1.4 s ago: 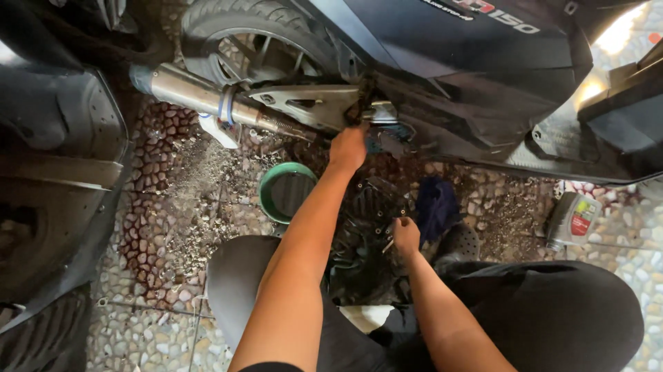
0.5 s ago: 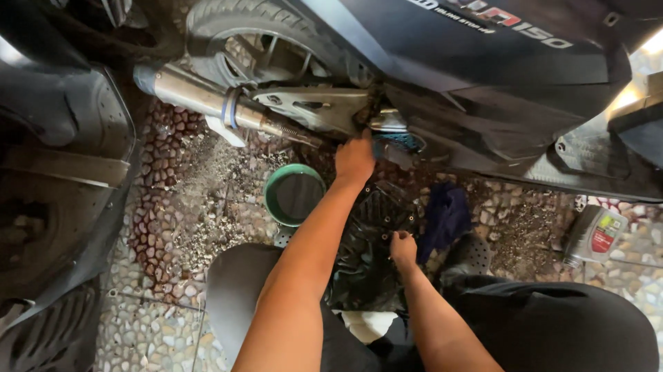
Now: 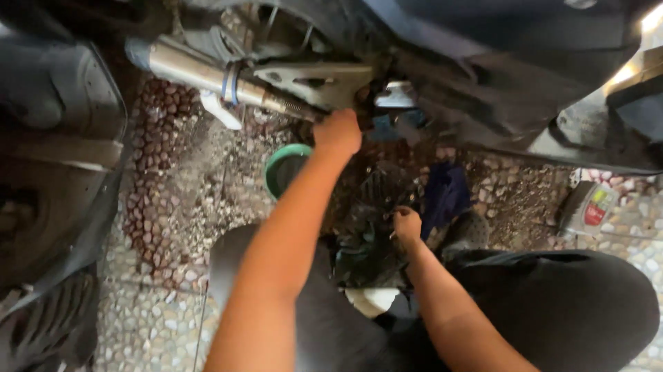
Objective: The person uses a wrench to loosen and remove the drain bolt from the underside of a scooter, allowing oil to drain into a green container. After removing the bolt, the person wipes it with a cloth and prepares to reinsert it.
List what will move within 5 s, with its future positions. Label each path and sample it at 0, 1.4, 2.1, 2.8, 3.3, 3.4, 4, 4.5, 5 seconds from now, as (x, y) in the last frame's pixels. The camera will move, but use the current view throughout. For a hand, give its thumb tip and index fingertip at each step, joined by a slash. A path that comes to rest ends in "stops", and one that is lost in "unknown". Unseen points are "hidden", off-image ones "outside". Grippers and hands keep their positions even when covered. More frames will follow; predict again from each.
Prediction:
small metal bolt: (395, 212) (383, 155) (497, 147) (505, 157) (488, 159) (489, 158) (491, 155) (485, 147) (482, 153)
left hand: (355, 128)/(348, 119) (358, 109)/(353, 102) (475, 157)/(480, 131) (471, 161)/(482, 106) (481, 167)/(481, 146) (481, 165)/(483, 144) (483, 169)/(495, 143) (466, 146)/(472, 115) (468, 159)/(472, 145)
right hand: (397, 211)/(397, 207) (391, 163)/(389, 156) (501, 156)/(524, 147) (509, 169)/(543, 155) (487, 171)/(513, 160) (487, 169)/(514, 158) (492, 169)/(507, 151) (490, 168)/(505, 151) (502, 163)/(518, 148)

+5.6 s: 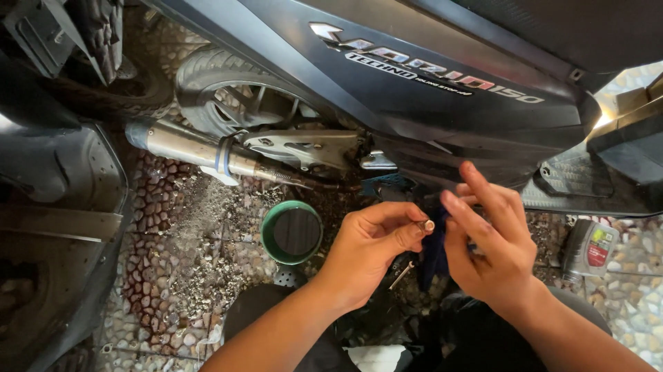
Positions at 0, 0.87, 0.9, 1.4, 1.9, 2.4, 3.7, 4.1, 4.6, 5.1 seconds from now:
small metal bolt: (428, 225) hidden hidden hidden (424, 212) (428, 219) (438, 221) (419, 203) hidden hidden
left hand: (418, 228)/(424, 217) (407, 207)/(409, 197) (407, 209)/(409, 199) (412, 226)/(415, 211) (420, 219)/(416, 201) (419, 222)/(420, 214) (426, 226)/(427, 216) (404, 210)/(412, 191) (235, 189)/(234, 173) (210, 196)/(208, 179)
right hand: (456, 216)/(446, 197) (467, 236)/(487, 206) (466, 243)/(485, 208) (494, 206)/(498, 167) (442, 216)/(438, 204) (436, 231)/(440, 220) (465, 197)/(462, 180) (437, 205)/(435, 195) (335, 217)/(335, 212) (315, 217)/(315, 212)

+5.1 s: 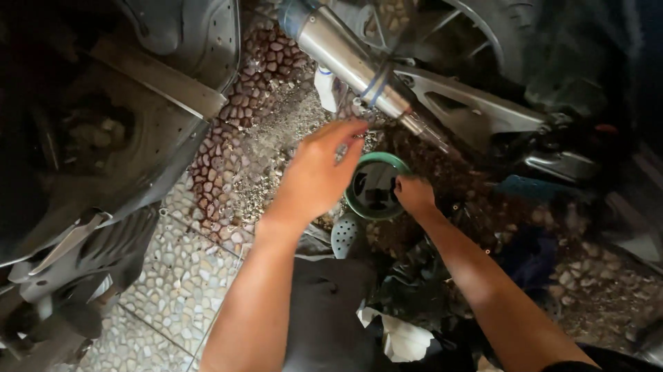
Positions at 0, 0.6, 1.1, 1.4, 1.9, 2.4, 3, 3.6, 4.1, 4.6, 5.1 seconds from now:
small metal bolt: hidden hidden (464, 216) (563, 246) (654, 293) outside outside outside outside outside outside
left hand: (361, 143)/(366, 121) (377, 141)/(381, 122) (469, 153)/(475, 137) (594, 193)/(605, 178) outside outside outside outside outside outside outside
right hand: (397, 188)/(398, 182) (400, 183)/(400, 180) (468, 220)/(472, 212) (577, 260)/(567, 245) outside outside outside outside outside outside outside

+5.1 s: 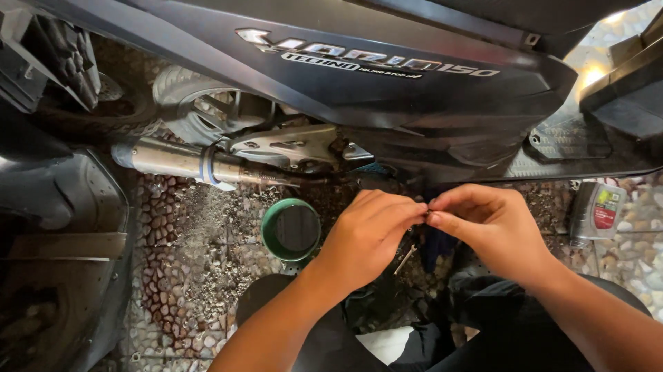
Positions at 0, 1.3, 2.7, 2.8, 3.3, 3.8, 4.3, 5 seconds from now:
left hand: (416, 222)/(424, 205) (422, 221)/(428, 196) (419, 224)/(423, 205) (419, 225)/(423, 210) (418, 227)/(423, 213) (413, 217)/(416, 204) (418, 222)/(422, 199) (405, 214)/(387, 152)
right hand: (439, 219)/(435, 210) (448, 216)/(450, 200) (447, 217)/(446, 201) (445, 219)/(442, 203) (448, 210)/(433, 206) (444, 211)/(432, 203) (442, 225)/(442, 209) (441, 220)/(448, 207)

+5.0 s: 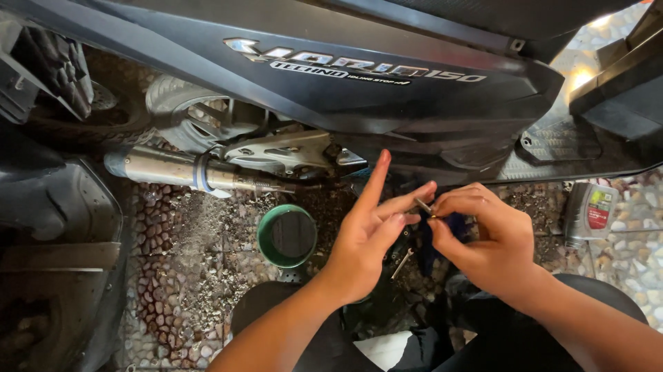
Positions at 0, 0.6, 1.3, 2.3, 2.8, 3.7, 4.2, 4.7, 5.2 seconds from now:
small metal bolt: (424, 207) (440, 196) (454, 185) (431, 212) (431, 201) (434, 208) stops
left hand: (400, 215)/(381, 153) (378, 216)/(387, 158) (381, 226)/(371, 152) (345, 188)/(381, 151) (351, 189)/(395, 159) (345, 186)/(395, 157) (348, 192)/(391, 158) (364, 196)/(431, 185) (370, 203)/(439, 204)
right hand: (436, 221)/(443, 208) (440, 207)/(449, 200) (461, 199)/(470, 191) (445, 209)/(451, 204) (445, 208)/(450, 198) (451, 202)/(454, 197) (449, 203)/(454, 198) (455, 201)/(458, 198) (451, 209)/(455, 201)

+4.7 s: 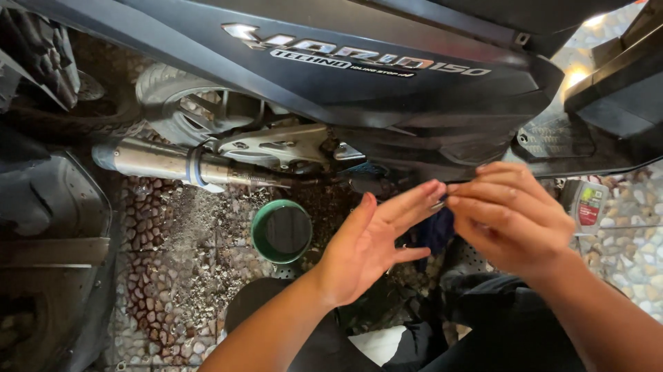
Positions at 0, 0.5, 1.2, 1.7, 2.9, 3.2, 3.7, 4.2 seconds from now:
small metal bolt: (438, 206) (434, 208) (450, 191) (445, 201) (443, 199) (449, 181) (450, 186) (445, 205)
left hand: (366, 192)/(432, 181) (373, 199)/(440, 201) (366, 201)/(432, 200) (370, 205)/(433, 202) (363, 199)/(429, 196) (360, 196)/(427, 199) (370, 195)/(427, 187) (401, 221)/(439, 192)
right hand: (457, 197)/(461, 194) (453, 205)/(458, 197) (460, 192)/(466, 186) (457, 193)/(463, 189) (459, 197)/(462, 189) (463, 193)/(467, 183) (468, 191)/(463, 178) (459, 200)/(453, 188)

